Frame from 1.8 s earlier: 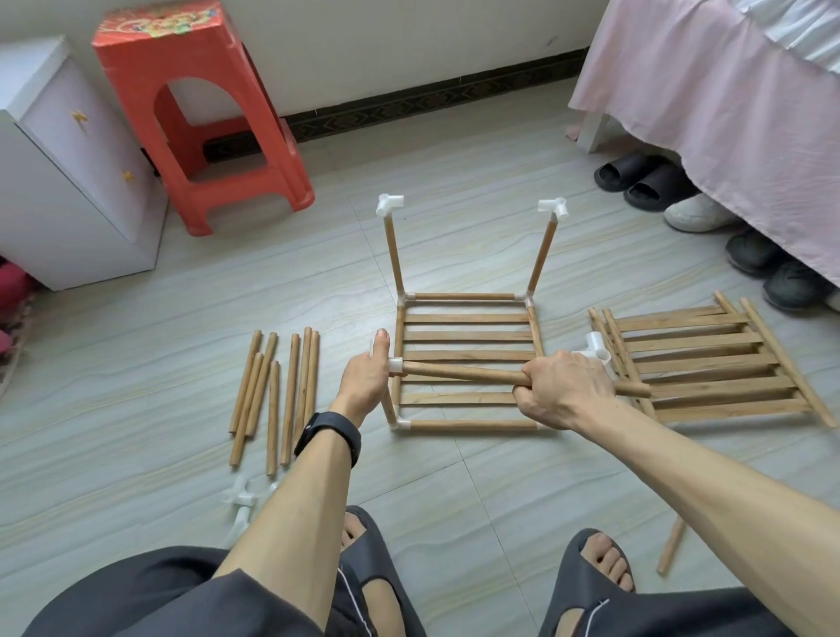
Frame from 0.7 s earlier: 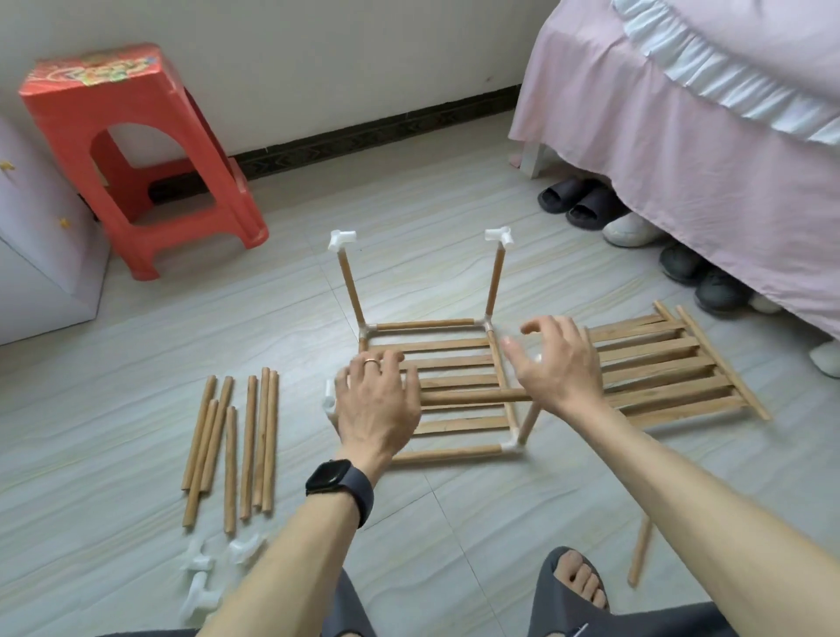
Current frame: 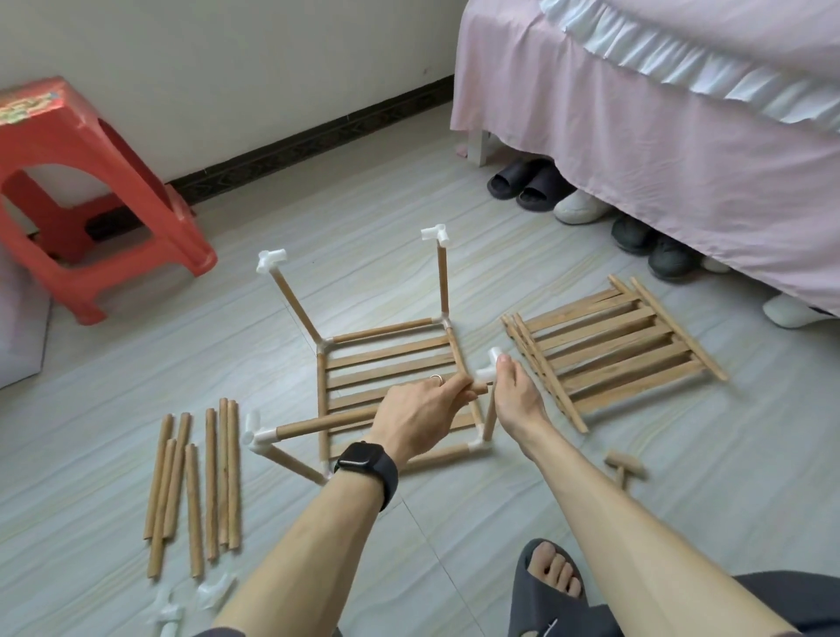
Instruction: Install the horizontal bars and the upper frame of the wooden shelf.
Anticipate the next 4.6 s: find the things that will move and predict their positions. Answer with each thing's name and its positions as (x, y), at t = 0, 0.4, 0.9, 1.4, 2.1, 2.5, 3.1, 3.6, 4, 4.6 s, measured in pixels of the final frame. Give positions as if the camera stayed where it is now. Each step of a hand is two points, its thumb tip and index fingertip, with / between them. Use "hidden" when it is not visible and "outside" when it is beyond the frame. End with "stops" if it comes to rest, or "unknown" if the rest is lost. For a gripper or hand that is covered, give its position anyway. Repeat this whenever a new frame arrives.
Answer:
wooden shelf frame with white connectors: (390, 374) (396, 368) (394, 367) (395, 364) (384, 368) (381, 371) (379, 373) (372, 392) (397, 394) (380, 391)
wooden rod: (381, 410) (375, 403) (373, 405) (372, 404) (367, 400) (370, 396) (377, 401) (405, 398) (466, 378) (479, 334)
left hand: (474, 389)/(461, 381) (467, 387)/(456, 381) (465, 380)/(453, 380) (470, 383)/(454, 378) (369, 386)/(354, 414) (388, 396)/(359, 398) (256, 410)/(270, 398) (309, 426)/(320, 429) (323, 377)/(317, 358) (244, 415)/(246, 369)
right hand: (506, 351)/(492, 360) (506, 353)/(487, 368) (501, 359)/(483, 373) (492, 359)/(475, 373) (481, 357)/(471, 360) (481, 355)/(470, 358) (485, 366)/(473, 372) (494, 333)/(507, 349) (418, 410)/(441, 408) (429, 408)/(458, 430)

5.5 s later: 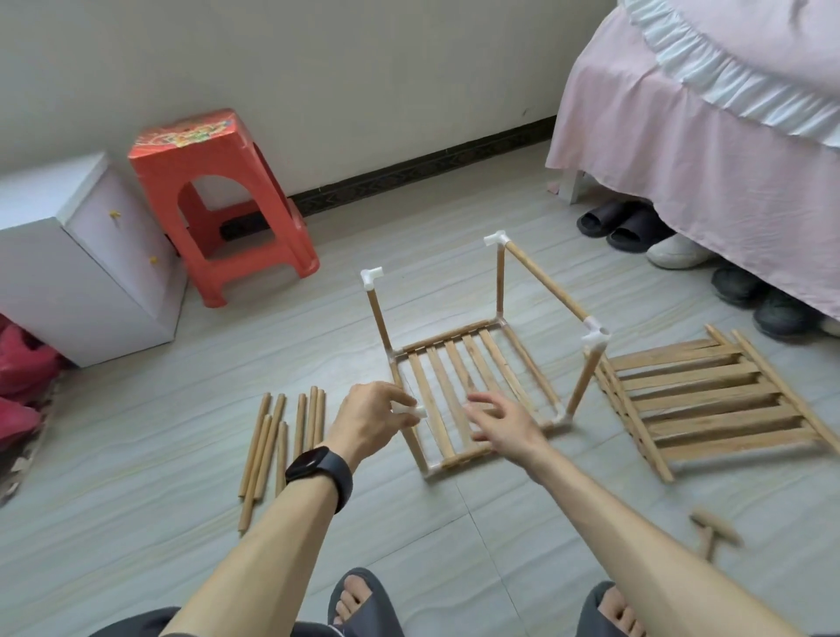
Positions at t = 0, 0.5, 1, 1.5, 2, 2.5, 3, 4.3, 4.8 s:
wooden shelf frame with white connectors: (472, 381) (484, 384) (491, 378) (460, 382) stops
wooden rod: (546, 281) (545, 270) (535, 254) (442, 255) stops
wooden rod: (319, 433) (319, 433) (319, 433) (319, 433) (319, 433) (319, 433) (319, 433) (358, 315) (518, 365)
left hand: (420, 411)/(414, 397) (358, 371)/(362, 340) (384, 344)/(402, 327) (375, 400)/(378, 390) (388, 395)/(376, 390) (361, 397)/(380, 375) (254, 430)/(257, 408) (309, 336)/(306, 345) (369, 384)/(373, 397)
right hand: (463, 403)/(465, 399) (479, 456)/(470, 447) (546, 421)/(539, 411) (574, 386)/(556, 374) (573, 386)/(559, 373) (570, 387)/(557, 389) (396, 474)/(398, 471) (328, 324)/(345, 313) (466, 364)/(487, 377)

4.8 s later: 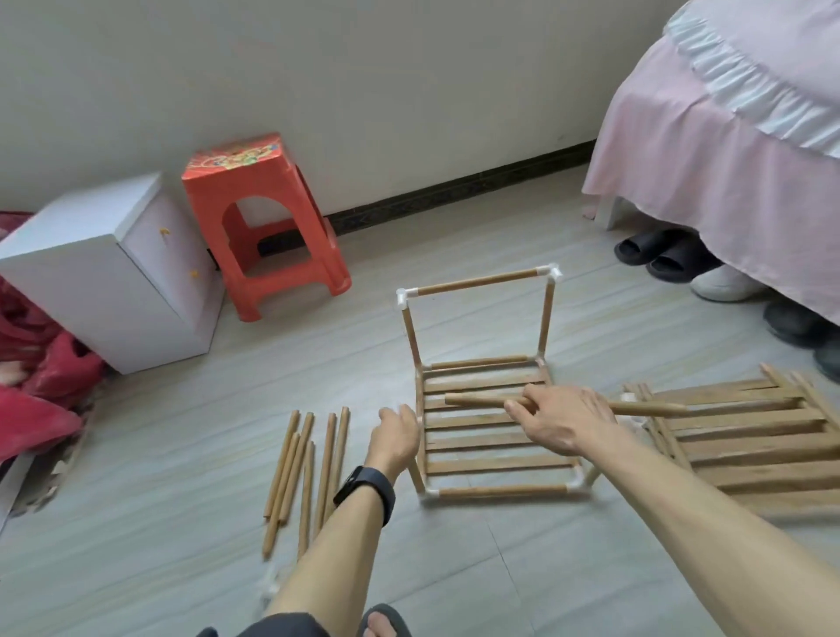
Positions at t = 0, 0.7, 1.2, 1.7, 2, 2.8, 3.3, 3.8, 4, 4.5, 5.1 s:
wooden shelf frame with white connectors: (491, 415) (489, 410) (483, 404) (493, 407) (502, 412) (512, 405) (512, 405) (513, 403) (513, 402) (508, 405) (501, 415)
wooden rod: (564, 405) (534, 434) (525, 418) (520, 430) (523, 424) (520, 423) (514, 426) stops
left hand: (404, 413)/(407, 427) (409, 407)/(408, 425) (406, 405)/(407, 423) (407, 406)/(410, 423) (452, 396)/(439, 387) (627, 426)/(591, 420) (575, 428)/(546, 428) (577, 438)/(546, 433) (578, 437)/(545, 431) (584, 441)/(549, 432) (415, 412)/(393, 423)
right hand: (507, 400)/(528, 414) (488, 431)/(506, 443) (475, 426)/(494, 431) (465, 432)/(482, 434) (585, 387)/(609, 379) (647, 403)/(619, 421) (649, 402)/(619, 421) (650, 407)/(621, 427) (646, 404)/(620, 432) (619, 409)/(614, 441) (622, 406)/(613, 431)

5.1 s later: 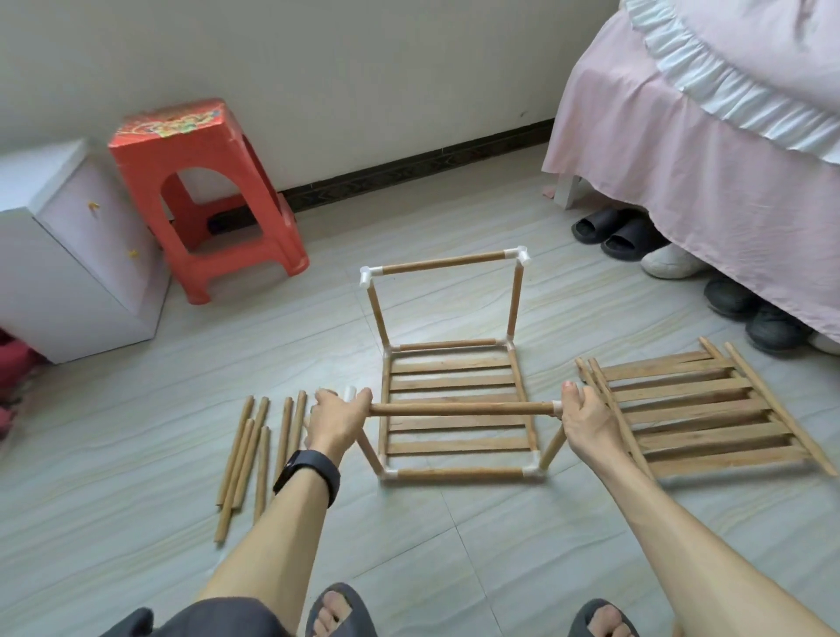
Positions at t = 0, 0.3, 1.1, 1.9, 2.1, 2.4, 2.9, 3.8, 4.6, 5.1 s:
wooden shelf frame with white connectors: (454, 393) (450, 390) (452, 394) (467, 385) (459, 372) (474, 379) (468, 379) (455, 409) stops
wooden rod: (462, 408) (459, 409) (463, 414) (464, 405) (466, 402) (470, 400) (465, 403) (465, 438) stops
slatted wooden panel: (709, 414) (709, 414) (709, 414) (709, 414) (709, 414) (702, 411) (702, 415) (683, 334) (399, 248) (475, 289)
left hand: (365, 393)/(345, 405) (357, 396)/(359, 416) (358, 404)/(358, 411) (447, 371)/(437, 369) (547, 373)/(528, 368) (594, 382)/(562, 386) (580, 390)/(551, 402) (601, 366)/(568, 393) (294, 274)/(299, 273) (346, 291)/(356, 291)
right hand: (567, 380)/(559, 404) (560, 393)/(559, 413) (562, 379)/(561, 401) (558, 373)/(584, 384) (580, 381)/(592, 411) (630, 466)/(649, 471) (649, 484)/(659, 473) (676, 352)/(675, 377) (522, 295)/(571, 270) (581, 342)/(577, 359)

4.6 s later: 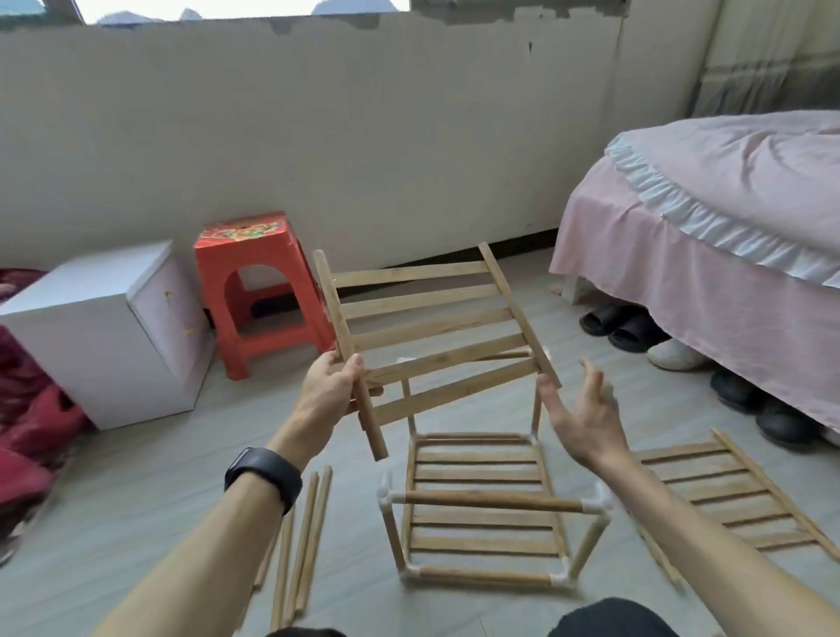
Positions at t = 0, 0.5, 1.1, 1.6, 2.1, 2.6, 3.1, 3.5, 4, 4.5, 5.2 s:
slatted wooden panel: (436, 336) (495, 372) (486, 387) (485, 397) (482, 409) stops
left hand: (357, 355)/(358, 354) (393, 369)/(400, 370) (391, 416)/(403, 424) (393, 430)/(405, 443) (386, 455)/(390, 444) (381, 460)/(379, 457) (403, 455)/(403, 449) (411, 460)/(411, 462) (423, 463)/(415, 462) (417, 456)/(411, 461) (408, 452)/(407, 463)
right hand: (538, 377)/(577, 359) (591, 422)/(589, 437) (568, 421)/(570, 442) (565, 425)/(573, 453) (568, 438)/(573, 462) (565, 445)/(567, 458) (582, 443)/(568, 460) (586, 457)/(572, 461) (574, 445)/(576, 456) (576, 446)/(577, 459) (579, 450)/(578, 456)

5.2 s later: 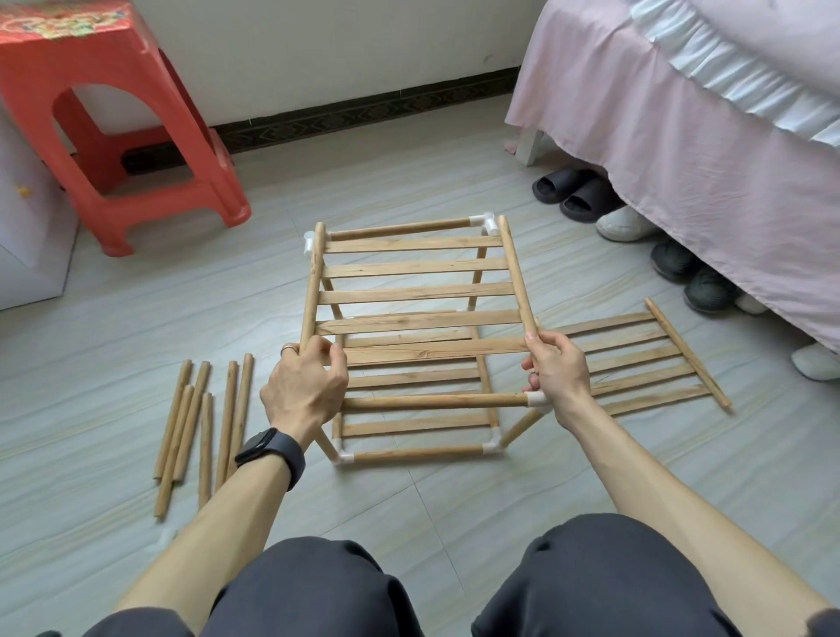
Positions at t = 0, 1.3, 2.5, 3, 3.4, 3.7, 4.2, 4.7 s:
wooden shelf frame with white connectors: (412, 377) (409, 364) (413, 359) (418, 354) (417, 353) (412, 353) (403, 344) (403, 343)
slatted wooden panel: (416, 293) (412, 282) (417, 277) (422, 273) (421, 274) (418, 272) (426, 267) (424, 271)
left hand: (331, 343)/(331, 355) (343, 332)/(334, 339) (349, 334)/(339, 339) (363, 323)/(355, 328) (299, 307)/(328, 337) (311, 305)/(331, 329) (513, 395)/(479, 339) (506, 387)/(478, 340)
right hand: (529, 332)/(526, 338) (522, 326)/(518, 325) (538, 306)/(518, 324) (547, 301)/(513, 312) (529, 304)/(506, 320) (518, 312)/(502, 323) (505, 322)/(497, 325) (499, 332)/(489, 334)

